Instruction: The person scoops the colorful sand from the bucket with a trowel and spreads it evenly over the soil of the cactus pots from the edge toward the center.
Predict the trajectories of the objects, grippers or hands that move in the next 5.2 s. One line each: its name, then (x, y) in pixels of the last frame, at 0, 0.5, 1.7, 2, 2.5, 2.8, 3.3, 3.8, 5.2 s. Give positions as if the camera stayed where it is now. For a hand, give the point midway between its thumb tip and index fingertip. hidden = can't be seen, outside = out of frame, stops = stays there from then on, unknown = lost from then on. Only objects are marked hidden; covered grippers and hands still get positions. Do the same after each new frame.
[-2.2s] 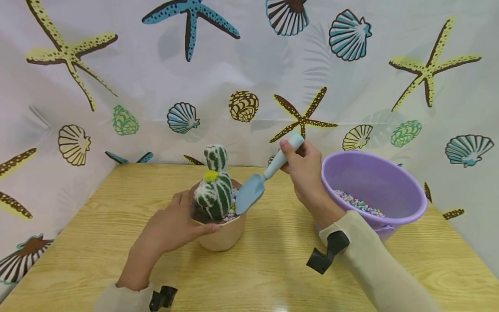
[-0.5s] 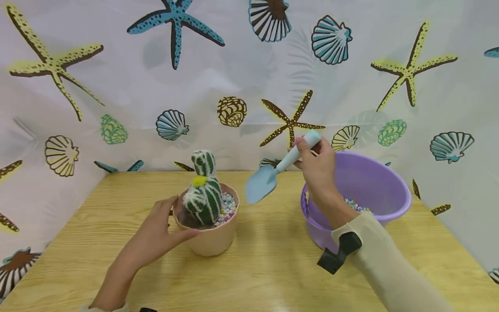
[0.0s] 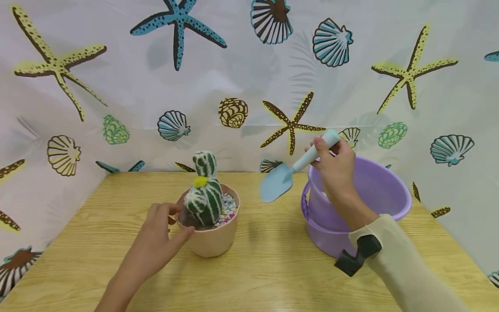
light blue plastic trowel: (293, 170) (313, 165) (365, 155) (372, 160) (369, 167) (370, 173) (368, 182) (365, 184) (363, 184)
left hand: (182, 213) (200, 220) (256, 205) (270, 205) (284, 193) (292, 186) (303, 180) stops
right hand: (297, 139) (317, 137) (376, 129) (381, 134) (372, 141) (369, 144) (359, 152) (353, 159) (349, 157)

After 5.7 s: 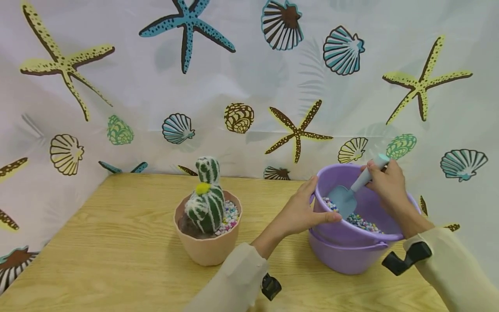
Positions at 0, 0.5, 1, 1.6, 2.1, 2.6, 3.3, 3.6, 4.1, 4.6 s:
light blue plastic trowel: (354, 189) (356, 194) (361, 194) (365, 189) (365, 186) (365, 184) (368, 182) (368, 180) (373, 179) (369, 181)
right hand: (345, 162) (355, 163) (361, 164) (371, 164) (372, 163) (371, 162) (380, 160) stops

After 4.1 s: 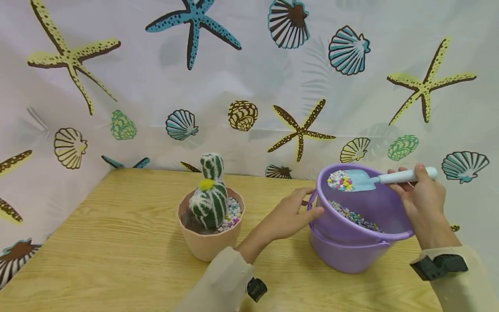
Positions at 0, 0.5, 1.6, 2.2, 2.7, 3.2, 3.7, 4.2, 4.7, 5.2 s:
light blue plastic trowel: (376, 179) (371, 181) (348, 183) (330, 184) (317, 185) (307, 183) (296, 185) (289, 187) (283, 185) (276, 186)
left hand: (300, 192) (285, 201) (248, 219) (229, 227) (208, 228) (184, 214) (185, 204) (190, 203) stops
right hand: (389, 162) (385, 164) (366, 167) (348, 167) (337, 167) (326, 166) (313, 166) (307, 168) (300, 166) (293, 166)

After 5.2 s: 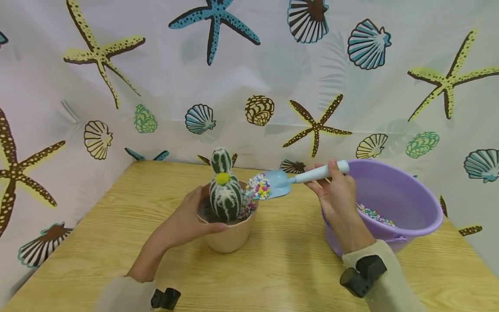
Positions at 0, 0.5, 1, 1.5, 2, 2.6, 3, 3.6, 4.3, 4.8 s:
light blue plastic trowel: (292, 180) (291, 182) (288, 184) (281, 189) (280, 187) (283, 187) (286, 183) (276, 182) (273, 178) (280, 178)
right hand: (310, 161) (306, 162) (302, 162) (293, 165) (290, 160) (293, 160) (293, 153) (277, 153) (273, 150) (282, 149)

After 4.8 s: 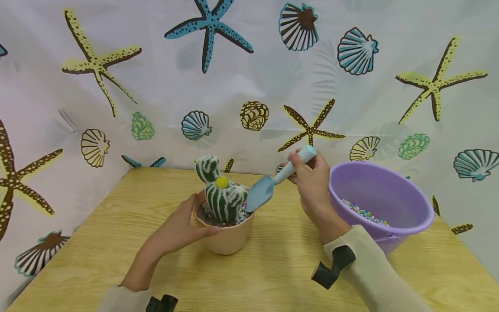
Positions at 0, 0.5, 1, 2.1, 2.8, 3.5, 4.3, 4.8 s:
light blue plastic trowel: (274, 181) (285, 179) (299, 177) (332, 172) (372, 167) (391, 176) (391, 186) (390, 193)
left hand: (200, 202) (197, 202) (199, 207) (233, 221) (263, 217) (279, 210) (294, 204) (305, 198)
right hand: (276, 153) (289, 150) (305, 147) (340, 143) (386, 141) (398, 146) (381, 157) (371, 160)

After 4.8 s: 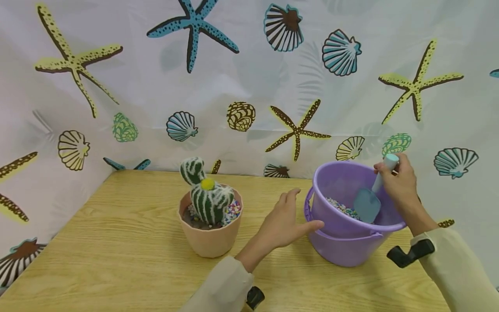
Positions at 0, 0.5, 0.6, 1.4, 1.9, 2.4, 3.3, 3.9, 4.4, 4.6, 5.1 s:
light blue plastic trowel: (374, 192) (374, 193) (374, 192) (372, 195) (364, 201) (361, 192) (367, 185) (368, 183) (368, 180) (368, 179) (364, 178)
left hand: (292, 198) (300, 192) (302, 191) (308, 189) (308, 189) (309, 189) (308, 189) (304, 190) (298, 189) (293, 189) (280, 194)
right hand: (356, 160) (360, 163) (359, 163) (360, 167) (355, 168) (359, 164) (369, 161) (371, 160) (377, 160) stops

